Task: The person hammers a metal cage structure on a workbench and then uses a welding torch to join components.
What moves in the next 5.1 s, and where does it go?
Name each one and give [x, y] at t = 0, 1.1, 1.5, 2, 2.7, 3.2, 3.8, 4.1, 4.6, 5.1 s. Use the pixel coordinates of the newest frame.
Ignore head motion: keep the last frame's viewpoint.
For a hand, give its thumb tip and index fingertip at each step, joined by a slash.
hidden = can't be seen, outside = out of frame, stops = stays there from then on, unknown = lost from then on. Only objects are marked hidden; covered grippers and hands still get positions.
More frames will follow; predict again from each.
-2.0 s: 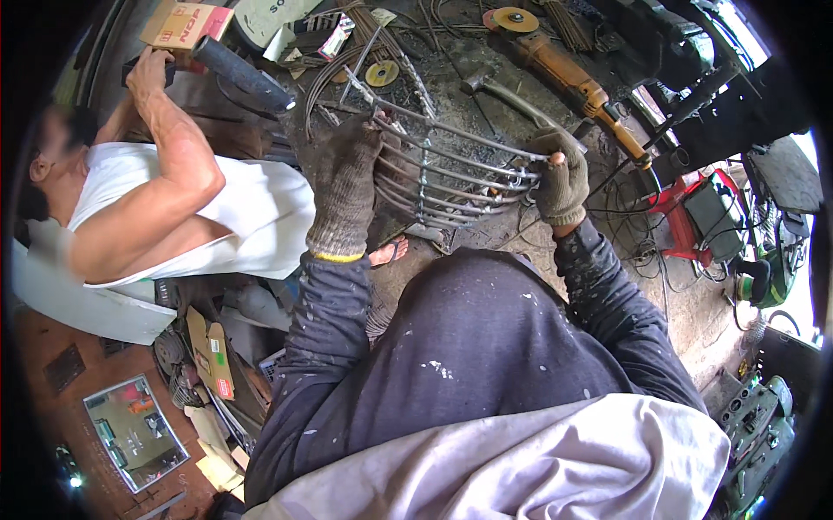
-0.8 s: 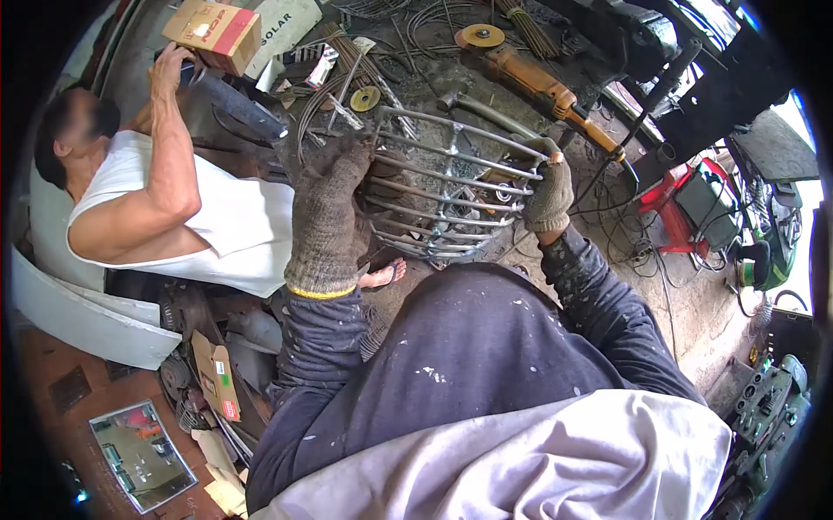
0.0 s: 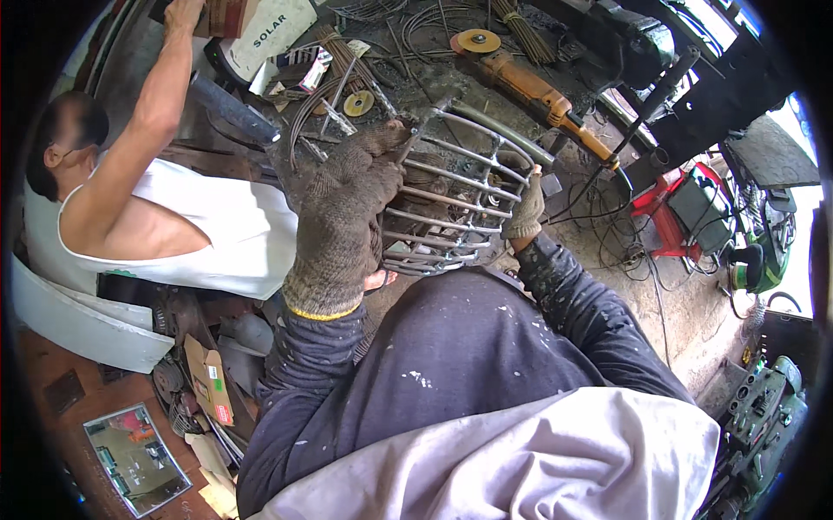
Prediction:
curved metal rod cage: [449, 192] [437, 196] [428, 221] [418, 176] [419, 156] [418, 142] [413, 132] [411, 129] [398, 136] [390, 149]
left hand: [386, 166]/[394, 130] [372, 164]/[383, 127] [364, 160]/[338, 124] [360, 179]/[337, 173] [334, 153]/[319, 136] [364, 121]/[343, 132] [319, 116]/[326, 124] [316, 115]/[324, 115] [288, 133]/[306, 126] [281, 158]/[304, 140]
right hand: [535, 164]/[502, 153] [529, 174]/[499, 167] [466, 175]/[491, 186] [554, 109]/[522, 93] [495, 151]/[465, 163] [574, 124]/[534, 111] [629, 115]/[623, 106] [648, 87]/[675, 97] [640, 83]/[667, 101] [656, 87]/[674, 101]

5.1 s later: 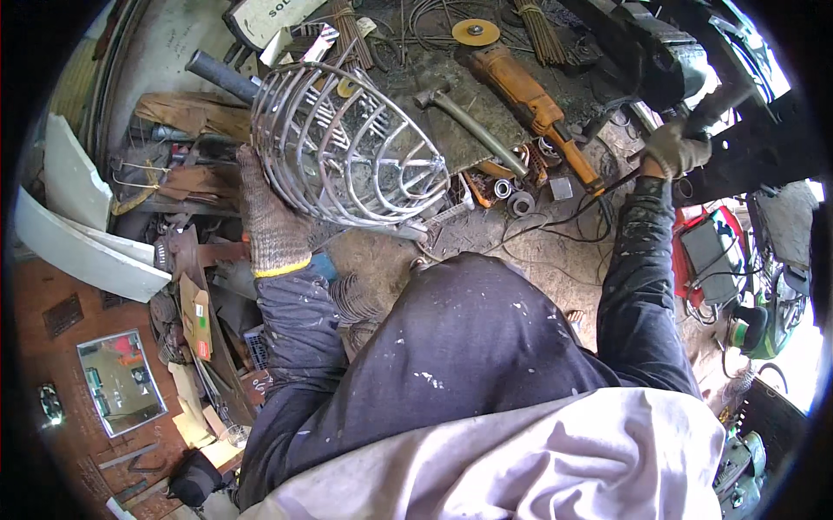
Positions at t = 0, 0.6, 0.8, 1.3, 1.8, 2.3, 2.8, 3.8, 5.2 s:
curved metal rod cage: [346, 146] [325, 148] [320, 150] [336, 158] [343, 175] [352, 174] [351, 175] hidden hidden
welding torch (electrode holder): [709, 112] [687, 155] [656, 185] [525, 235] [427, 225] [422, 215] [417, 213] hidden hidden
left hand: [239, 155]/[270, 133] [229, 153]/[249, 145] [231, 147]/[242, 146] [328, 160]/[311, 141] [341, 172]/[327, 146] [344, 159]/[325, 151] [336, 159]/[325, 150] [321, 148]/[312, 138] [324, 149]/[313, 138]
right hand: [679, 113]/[697, 133] [667, 191]/[670, 174] [632, 226]/[642, 201] [508, 276]/[540, 231] [438, 262]/[465, 232] [434, 253]/[456, 225] [430, 251]/[449, 224] [432, 257]/[436, 228] [424, 242]/[441, 215]

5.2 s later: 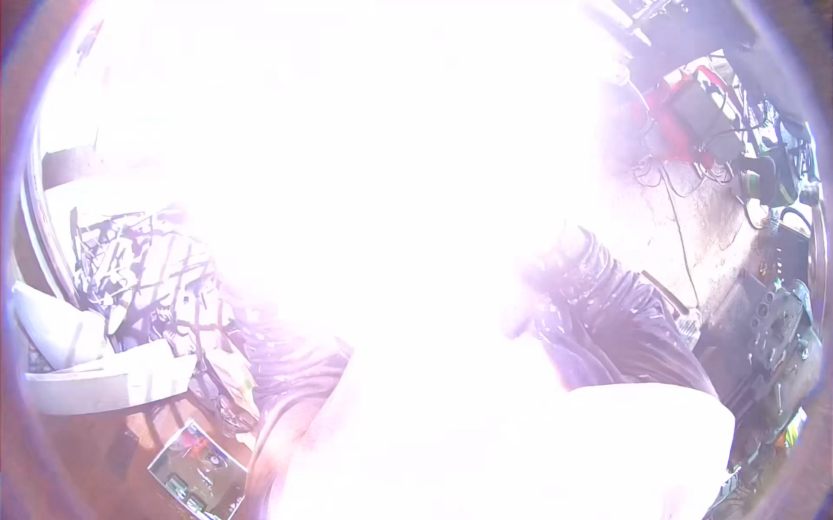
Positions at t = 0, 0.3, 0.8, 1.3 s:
right hand: [459, 196]/[464, 158] [458, 197]/[458, 158] [470, 168]/[462, 128] [453, 187]/[458, 141]

